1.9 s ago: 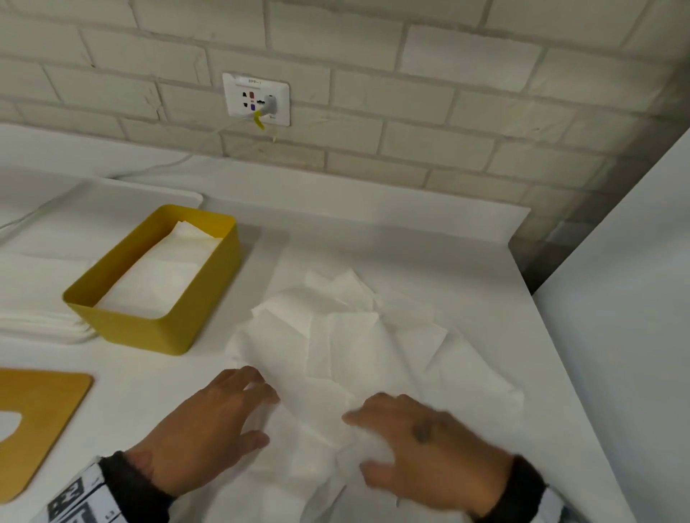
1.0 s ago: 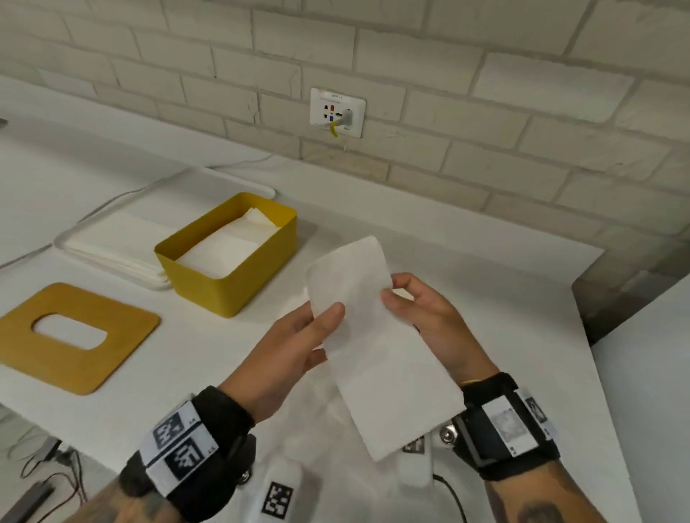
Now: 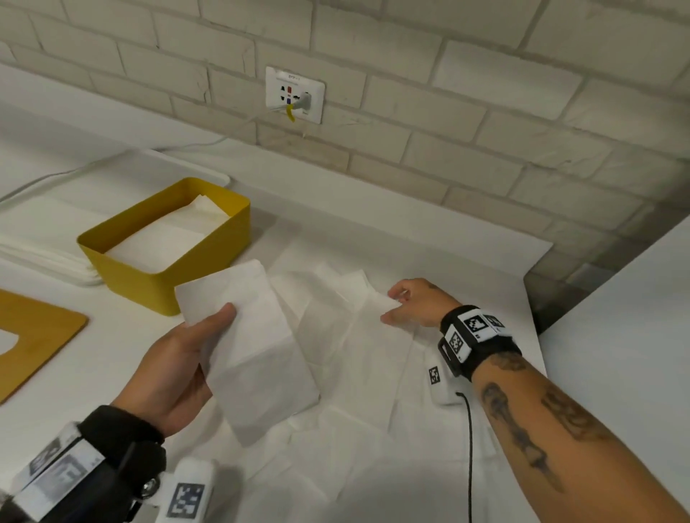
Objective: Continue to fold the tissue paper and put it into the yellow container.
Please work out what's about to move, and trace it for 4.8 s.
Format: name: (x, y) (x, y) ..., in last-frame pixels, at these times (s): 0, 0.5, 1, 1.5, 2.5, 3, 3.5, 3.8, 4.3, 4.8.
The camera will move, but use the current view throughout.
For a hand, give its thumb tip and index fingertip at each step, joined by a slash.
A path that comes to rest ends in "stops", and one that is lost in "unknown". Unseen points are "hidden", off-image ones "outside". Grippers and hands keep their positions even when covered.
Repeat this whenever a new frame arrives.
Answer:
white folded tissue stack: (248, 350) (260, 348) (301, 306) (302, 330) (327, 323) (292, 326) (276, 315) (267, 318) (303, 275) (324, 338)
white tissue sheet: (372, 356) (379, 344) (346, 347) (318, 333) (325, 321) hidden hidden hidden hidden hidden
white tissue sheet: hidden hidden hidden hidden hidden hidden (375, 354) (379, 353) (416, 340) (341, 331)
left hand: (231, 305)/(251, 296) (249, 299)/(266, 295) (306, 273)/(327, 281) (289, 287)/(307, 279) (272, 256)/(329, 271) (272, 265)/(292, 263) (256, 267)/(272, 261) (247, 271)/(261, 264) (287, 240)/(309, 242) (318, 290)/(335, 284)
right hand: (380, 318)/(387, 295) (397, 281)/(396, 279) (350, 281)/(339, 276) (338, 305)/(343, 291) (347, 289)/(355, 272) (324, 392)/(334, 364) (393, 356)/(400, 330) (400, 348)/(406, 337) (412, 286)/(387, 240) (348, 294)/(366, 267)

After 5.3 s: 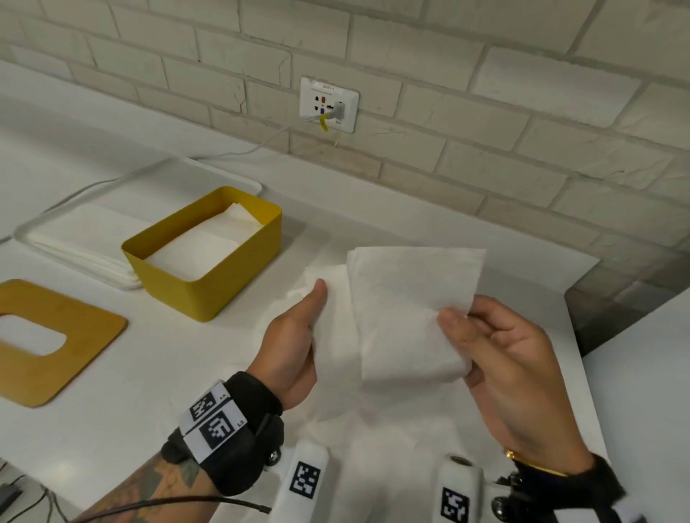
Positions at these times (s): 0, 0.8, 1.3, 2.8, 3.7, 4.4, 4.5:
white folded tissue stack: (336, 340) (357, 353) (309, 333) (305, 333) (333, 319) (356, 351) (352, 353)
white tissue sheet: (413, 315) (357, 353) hidden hidden hidden hidden hidden
white tissue sheet: hidden hidden (458, 413) (430, 362) (363, 369) (356, 351) (352, 353)
left hand: (325, 285)/(354, 294) (343, 302)/(363, 309) (287, 281)/(300, 272) (284, 283)/(293, 271) (323, 289)/(343, 280) (339, 298)/(360, 298) (335, 298)/(357, 299)
right hand: (450, 327)/(435, 305) (370, 341)/(372, 332) (461, 348)/(471, 342) (472, 328)/(471, 332) (382, 298)/(375, 281) (374, 289)/(373, 280) (368, 294)/(370, 288)

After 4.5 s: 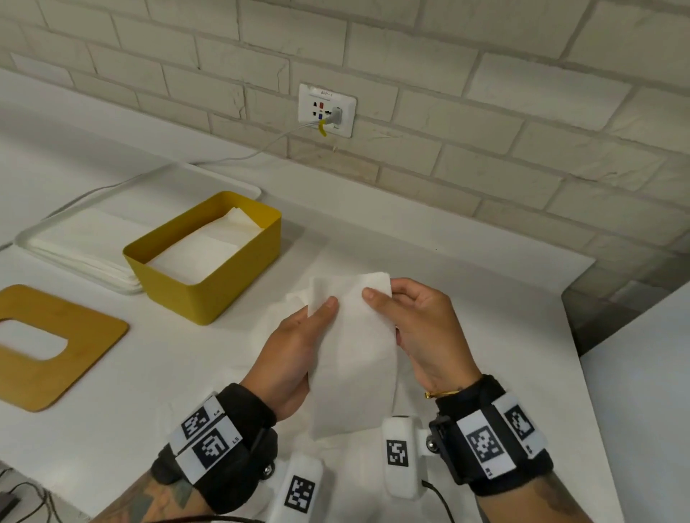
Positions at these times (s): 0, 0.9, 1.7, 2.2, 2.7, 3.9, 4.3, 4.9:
white folded tissue stack: (351, 354) (285, 332) (279, 345) (270, 350) (275, 354) (295, 348) (250, 336) (246, 336)
white tissue sheet: hidden (373, 352) (420, 357) (366, 369) (379, 346) (295, 348) hidden hidden
left hand: (334, 299)/(356, 300) (254, 284)/(265, 279) (246, 291)/(255, 284) (237, 295)/(247, 288) (243, 296)/(258, 290) (271, 294)/(291, 292) (214, 278)/(233, 275) (212, 287)/(232, 286)
right hand: (367, 296)/(368, 289) (391, 326)/(402, 333) (431, 349)/(437, 345) (380, 334)/(383, 341) (386, 319)/(394, 319) (315, 322)/(319, 318) (362, 366)/(366, 361) (345, 316)/(339, 320)

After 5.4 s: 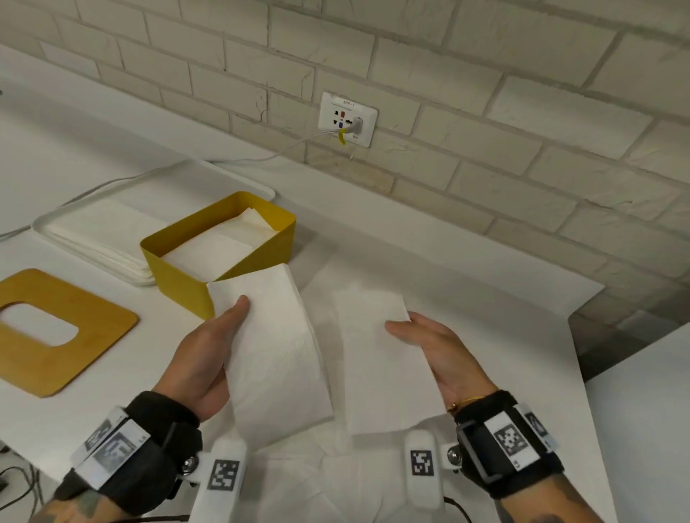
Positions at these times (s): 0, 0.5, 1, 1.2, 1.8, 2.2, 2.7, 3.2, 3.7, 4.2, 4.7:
white folded tissue stack: (273, 354) (276, 355) (311, 352) (313, 351) (271, 333) (263, 338) (262, 347) (260, 347) (263, 349) (249, 342) (313, 411)
white tissue sheet: (386, 361) (325, 330) (312, 351) (312, 351) hidden hidden hidden hidden hidden hidden hidden
white tissue sheet: hidden hidden hidden hidden (356, 314) (356, 314) (356, 314) (356, 314) (349, 315) (405, 299) outside
left hand: (246, 298)/(263, 295) (274, 282)/(298, 278) (266, 274)/(305, 283) (284, 289)/(309, 291) (232, 273)/(250, 271) (223, 283)/(245, 286) (223, 286)/(248, 292) (219, 288)/(243, 294) (223, 286)/(245, 292) (204, 282)/(228, 284) (284, 334)/(315, 346)
right hand: (384, 329)/(387, 319) (339, 289)/(331, 276) (329, 314)/(322, 310) (331, 317)/(325, 315) (359, 398)/(363, 389) (351, 306)/(343, 291) (351, 309)/(352, 309) (345, 317)/(344, 301) (361, 302)/(357, 305) (420, 281)/(420, 280) (439, 425)/(433, 409)

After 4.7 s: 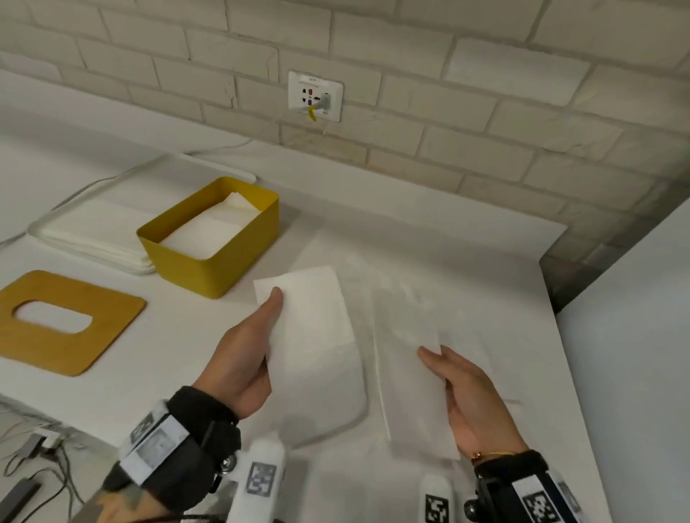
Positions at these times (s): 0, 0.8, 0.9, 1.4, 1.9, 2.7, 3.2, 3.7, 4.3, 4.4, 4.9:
white folded tissue stack: (313, 354) (305, 357) (294, 354) (273, 345) (273, 282) (302, 273) (304, 276) (315, 280) (199, 175) (197, 182) (217, 226)
white tissue sheet: (412, 372) (112, 273) (92, 269) (66, 269) hidden hidden hidden hidden hidden hidden hidden
left hand: (279, 291)/(308, 301) (268, 269)/(325, 294) (264, 267)/(316, 292) (274, 286)/(298, 299) (278, 234)/(300, 247) (288, 299)/(283, 260) (290, 299)/(284, 264) (279, 306)/(283, 273) (148, 193)/(147, 167) (146, 199)/(143, 173) (165, 233)/(180, 227)
right hand: (422, 353)/(416, 342) (336, 336)/(335, 328) (326, 334)/(325, 326) (288, 330)/(293, 321) (275, 298)/(304, 271) (312, 297)/(302, 271) (304, 296)/(303, 267) (313, 294)/(311, 277) (271, 151)/(258, 143) (259, 155)/(251, 148) (267, 197)/(256, 191)

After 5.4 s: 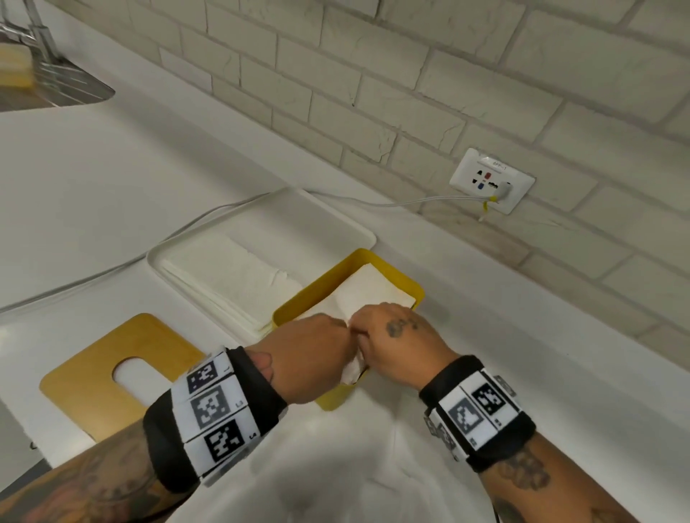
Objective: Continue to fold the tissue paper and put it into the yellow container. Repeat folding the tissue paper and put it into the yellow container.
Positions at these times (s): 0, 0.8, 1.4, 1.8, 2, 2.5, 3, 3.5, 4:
white folded tissue stack: (356, 307) (349, 316) (350, 303) (345, 318) (346, 321) (352, 328) stops
white tissue sheet: hidden hidden hidden hidden hidden (461, 438) (461, 438) (461, 438) (516, 436)
left hand: (340, 351)/(348, 356) (342, 359)/(347, 363) (342, 360)/(345, 361) (339, 361)/(345, 365) (342, 359)/(348, 364) (406, 486)/(430, 481) outside outside (470, 514)/(459, 488)
right hand: (362, 332)/(359, 348) (381, 304)/(369, 305) (346, 319)/(343, 319) (363, 301)/(361, 295) (362, 302)/(359, 293) (514, 418)/(495, 396) outside (493, 463)/(508, 417) (549, 439)/(554, 442)

